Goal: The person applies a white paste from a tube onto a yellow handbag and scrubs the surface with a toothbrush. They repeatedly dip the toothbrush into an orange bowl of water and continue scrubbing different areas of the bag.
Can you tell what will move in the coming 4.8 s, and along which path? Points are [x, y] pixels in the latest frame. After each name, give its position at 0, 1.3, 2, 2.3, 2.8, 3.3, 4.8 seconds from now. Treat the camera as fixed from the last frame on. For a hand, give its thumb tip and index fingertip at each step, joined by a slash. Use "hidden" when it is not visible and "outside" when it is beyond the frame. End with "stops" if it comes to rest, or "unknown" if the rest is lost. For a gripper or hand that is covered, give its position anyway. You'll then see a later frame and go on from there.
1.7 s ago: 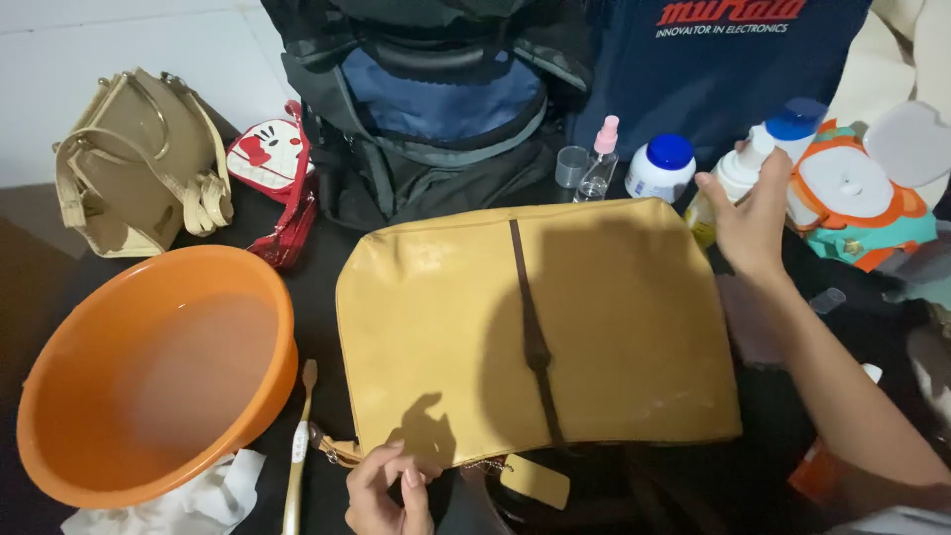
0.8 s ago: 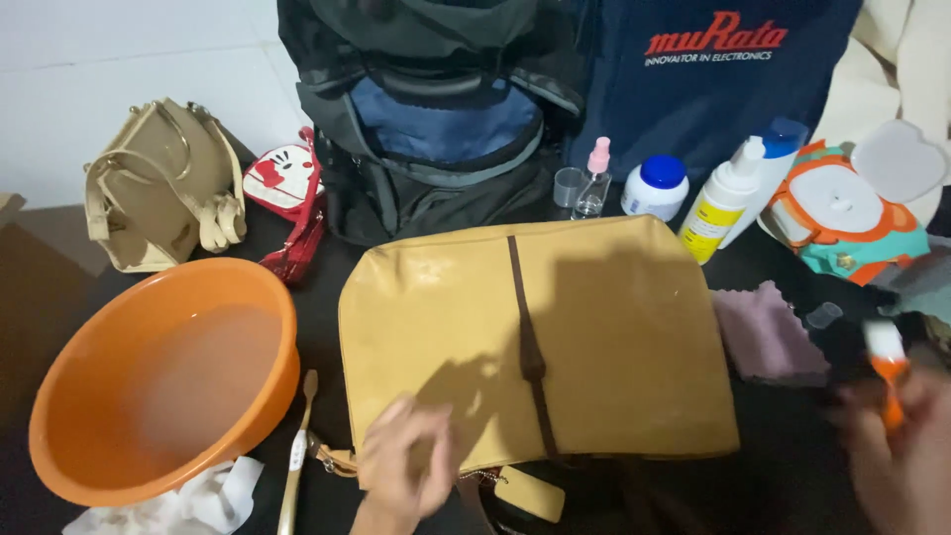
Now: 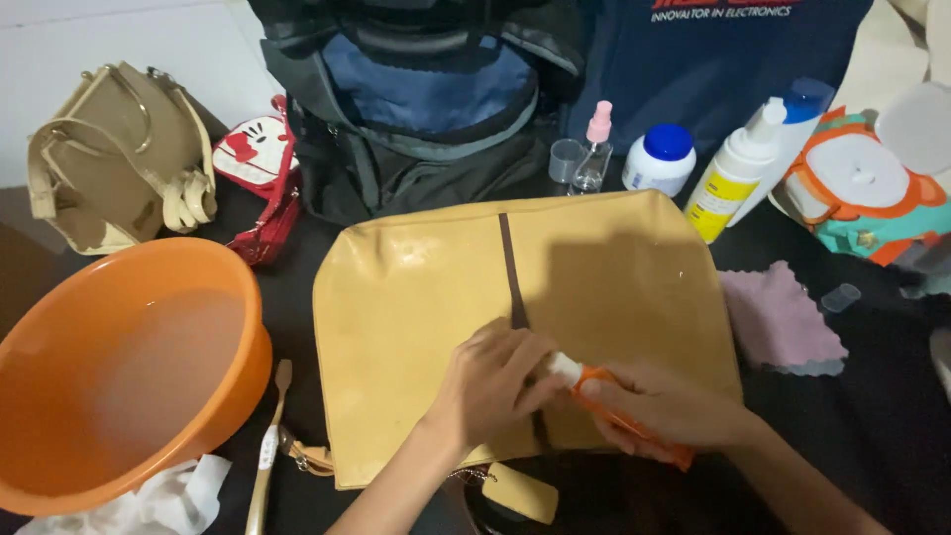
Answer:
orange toothpaste tube: [621, 409] [617, 350] [609, 353] [615, 336] [703, 273] [722, 268] [615, 349]
left hand: [565, 371]/[547, 359] [505, 318]/[577, 324] [514, 324]/[573, 332] [511, 324]/[571, 333] [652, 422]/[641, 341] [680, 463]/[682, 342] [494, 353]/[572, 341]
right hand: [581, 383]/[617, 438] [603, 361]/[630, 381] [617, 372]/[620, 361] [639, 365]/[619, 336] [700, 284]/[706, 294] [711, 268]/[732, 297] [632, 358]/[625, 353]

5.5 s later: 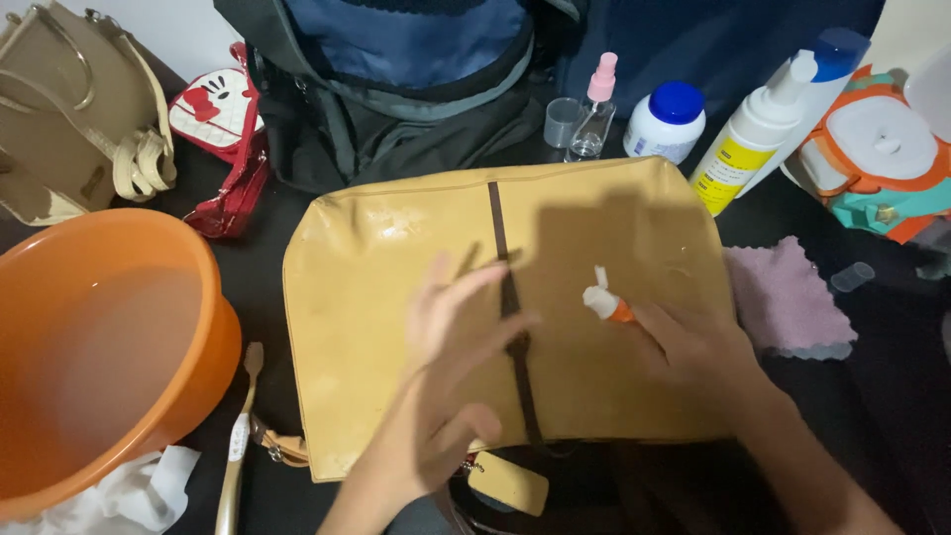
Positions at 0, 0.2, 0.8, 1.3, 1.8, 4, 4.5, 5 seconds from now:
orange toothpaste tube: [621, 311] [643, 301] [627, 311] [628, 317] [626, 323] [757, 317] [791, 309] [887, 297]
left hand: [531, 325]/[509, 258] [430, 407]/[417, 337] [434, 441]/[402, 359] [409, 415]/[403, 360] [273, 377]/[397, 360] unknown
right hand: [637, 327]/[628, 306] [649, 314]/[651, 302] [635, 318]/[636, 303] [642, 317]/[638, 308] [637, 317]/[641, 319] [716, 262]/[719, 222] [743, 255]/[737, 235] [872, 331]/[871, 243]

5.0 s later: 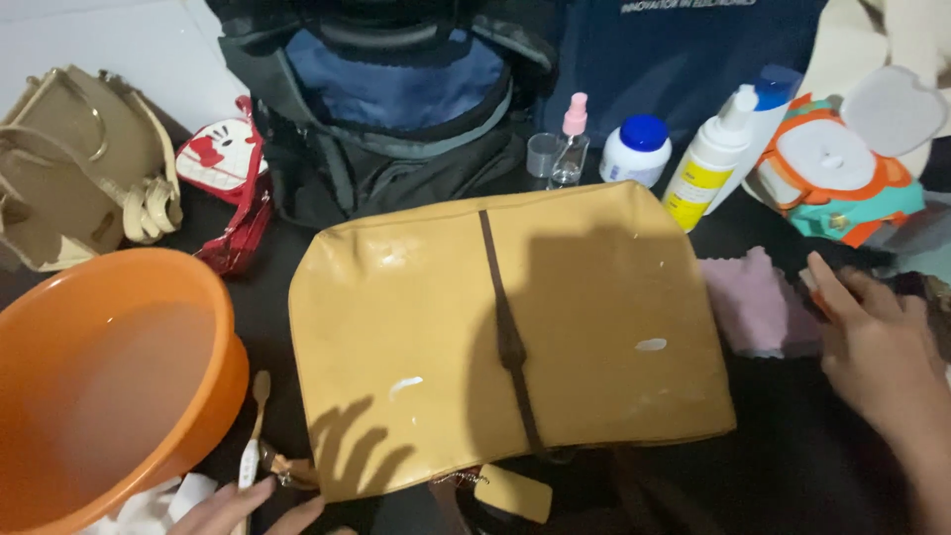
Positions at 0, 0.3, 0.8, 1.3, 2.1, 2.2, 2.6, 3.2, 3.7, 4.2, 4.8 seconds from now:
orange toothpaste tube: [819, 297] [786, 369] stops
beige and white toothbrush: [248, 462] [248, 462] [248, 462] [243, 463] [179, 524] [352, 515] [334, 432] [284, 439] [297, 430] stops
clear spray bottle with pink nozzle: [569, 146] [569, 146] [569, 146] [569, 146] [569, 146] [569, 146] [569, 146] [589, 114] [730, 395] [768, 372] [751, 352]
left hand: [298, 525]/[313, 490] [341, 526]/[327, 472] [308, 500]/[306, 478] [293, 494]/[286, 457] [176, 519]/[265, 505] [325, 501]/[379, 460] [340, 461]/[367, 399] [299, 453]/[323, 401] [302, 442]/[324, 391] [312, 447]/[332, 394] [309, 447]/[331, 397]
right hand: [831, 335]/[817, 254] [756, 338]/[744, 299] [868, 456]/[907, 421] [863, 433]/[867, 409] [734, 461]/[719, 432] [636, 454]/[618, 420] [715, 281]/[676, 302] [578, 115]/[650, 36] [739, 352]/[687, 276] [761, 398]/[746, 318] [750, 383]/[740, 305]

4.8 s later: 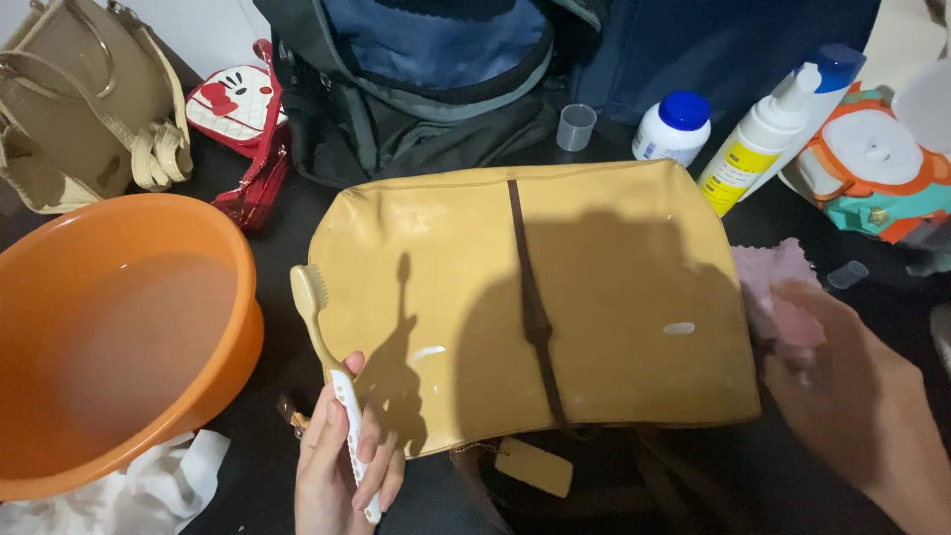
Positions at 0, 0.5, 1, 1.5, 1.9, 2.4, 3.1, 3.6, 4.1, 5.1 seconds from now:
beige and white toothbrush: [342, 386] [308, 393] [300, 393] [311, 396] [306, 406] [737, 400] [736, 374] [726, 382] [765, 361] [818, 390]
clear spray bottle with pink nozzle: [796, 339] [501, 338] [494, 340] [632, 82] [608, 118] stops
left hand: [337, 406]/[359, 357] [309, 408]/[322, 357] [301, 413]/[316, 364] [313, 417]/[330, 366] [326, 424]/[325, 384] [634, 474]/[608, 384] [593, 474]/[600, 465] [582, 465]/[595, 472] [587, 473]/[594, 469] [586, 475]/[592, 469]
right hand: [788, 371]/[785, 292] [534, 362]/[465, 315] [528, 362]/[471, 319] [611, 105]/outside [591, 130]/[657, 14] [725, 454]/[750, 434] [791, 454]/[743, 385] [794, 436]/[758, 400] [832, 412]/[770, 368] [860, 419]/[817, 390]

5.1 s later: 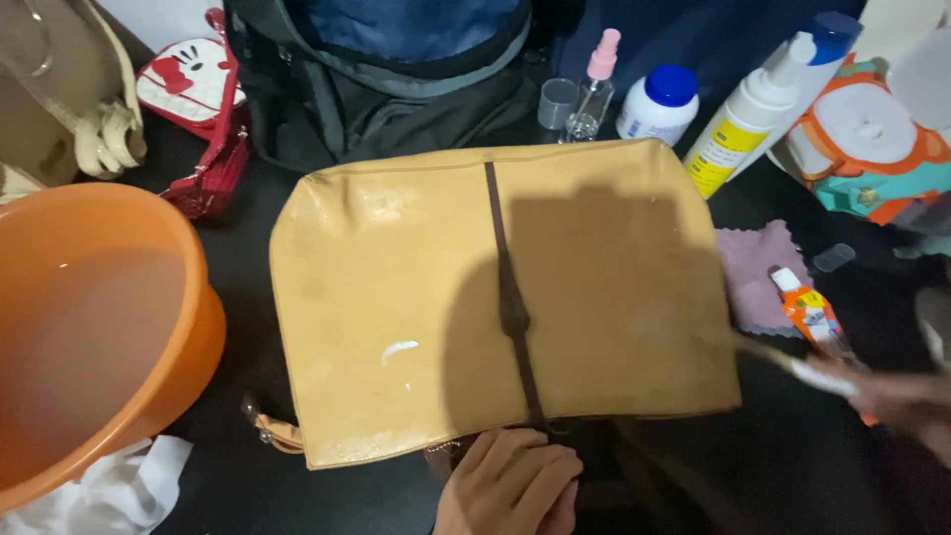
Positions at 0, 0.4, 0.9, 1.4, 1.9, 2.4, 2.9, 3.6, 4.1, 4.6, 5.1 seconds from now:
beige and white toothbrush: [802, 370] [714, 368] [671, 357] [690, 333] [715, 385] [717, 293] [788, 353] [799, 397] [798, 413] [784, 412] [749, 405]
right hand: [842, 399]/[801, 370] [826, 406]/[771, 387] [729, 387]/[691, 362] [786, 369]/[756, 371] [796, 406]/[738, 375] [798, 360]/[729, 311] [835, 381]/[794, 359] [850, 438]/[800, 399] [831, 450]/[795, 406] [821, 456]/[787, 437] [774, 448]/[749, 414]

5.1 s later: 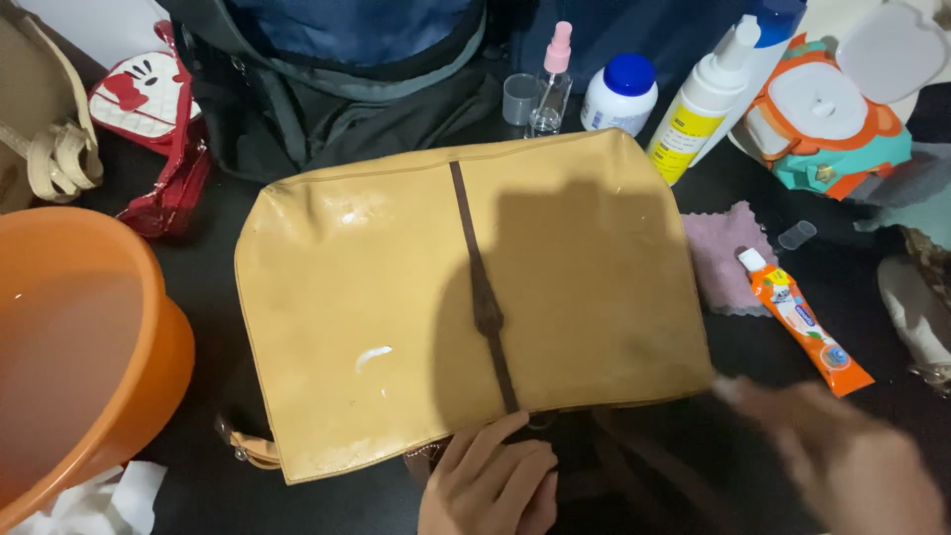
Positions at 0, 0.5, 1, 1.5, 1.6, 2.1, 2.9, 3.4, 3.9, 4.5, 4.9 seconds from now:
beige and white toothbrush: [722, 386] [708, 393] [699, 391] [664, 381] [640, 405] [651, 360] [590, 361] [631, 393] [619, 376] [725, 368] [657, 392]
right hand: [747, 426]/[722, 395] [750, 445]/[708, 415] [721, 439]/[696, 415] [697, 421]/[673, 414] [689, 413]/[660, 392] [681, 380]/[666, 375] [639, 397]/[615, 380] [674, 396]/[639, 377] [678, 396]/[630, 362] [748, 405]/[735, 391] [724, 409]/[678, 376]

